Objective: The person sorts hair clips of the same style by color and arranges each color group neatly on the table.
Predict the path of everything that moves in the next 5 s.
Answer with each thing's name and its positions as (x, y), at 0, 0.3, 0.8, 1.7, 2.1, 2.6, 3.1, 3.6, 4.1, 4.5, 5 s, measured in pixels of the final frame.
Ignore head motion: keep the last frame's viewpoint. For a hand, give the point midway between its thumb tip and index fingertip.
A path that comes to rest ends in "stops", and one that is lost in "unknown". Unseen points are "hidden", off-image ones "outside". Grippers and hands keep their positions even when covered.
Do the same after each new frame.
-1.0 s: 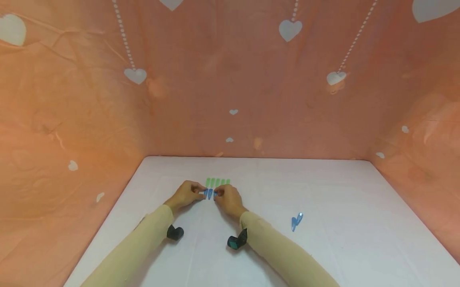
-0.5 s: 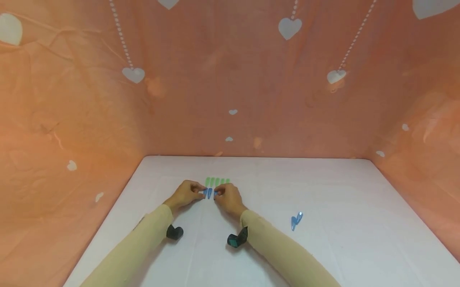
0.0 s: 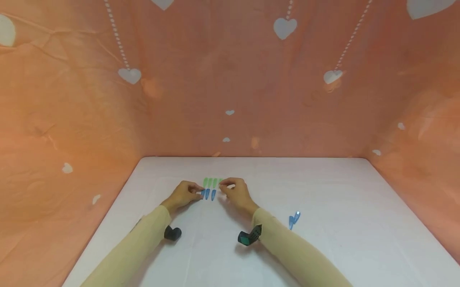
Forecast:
blue snap hair clip: (291, 222) (291, 222) (291, 222) (291, 222) (290, 224) (289, 224) (287, 222) (278, 221) (253, 207) (240, 200) (231, 197)
right hand: (217, 186) (226, 185) (249, 189) (286, 215) (287, 224) (285, 226) (284, 224) (278, 220) (251, 207) (238, 201) (229, 198)

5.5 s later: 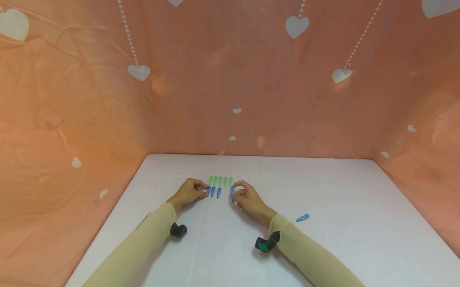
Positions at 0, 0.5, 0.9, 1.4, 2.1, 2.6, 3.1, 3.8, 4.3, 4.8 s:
right hand: (229, 193) (226, 189) (223, 189) (223, 192) (221, 193) (221, 193) (222, 190) (245, 188) (257, 191) (275, 196)

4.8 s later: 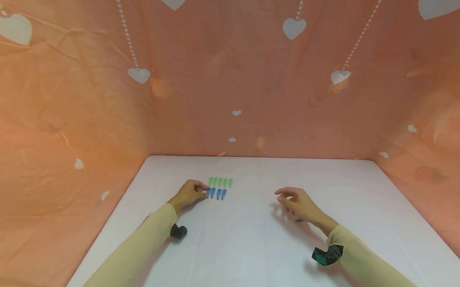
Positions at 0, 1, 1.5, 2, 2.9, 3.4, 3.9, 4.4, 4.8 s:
blue snap hair clip: (299, 220) (304, 217) (302, 216) (302, 210) (281, 203) (265, 198) (253, 197) (246, 195) (237, 194)
right hand: (273, 197) (301, 219) (300, 217) (300, 208) (278, 200) (261, 197) (250, 195) (243, 193) (234, 192)

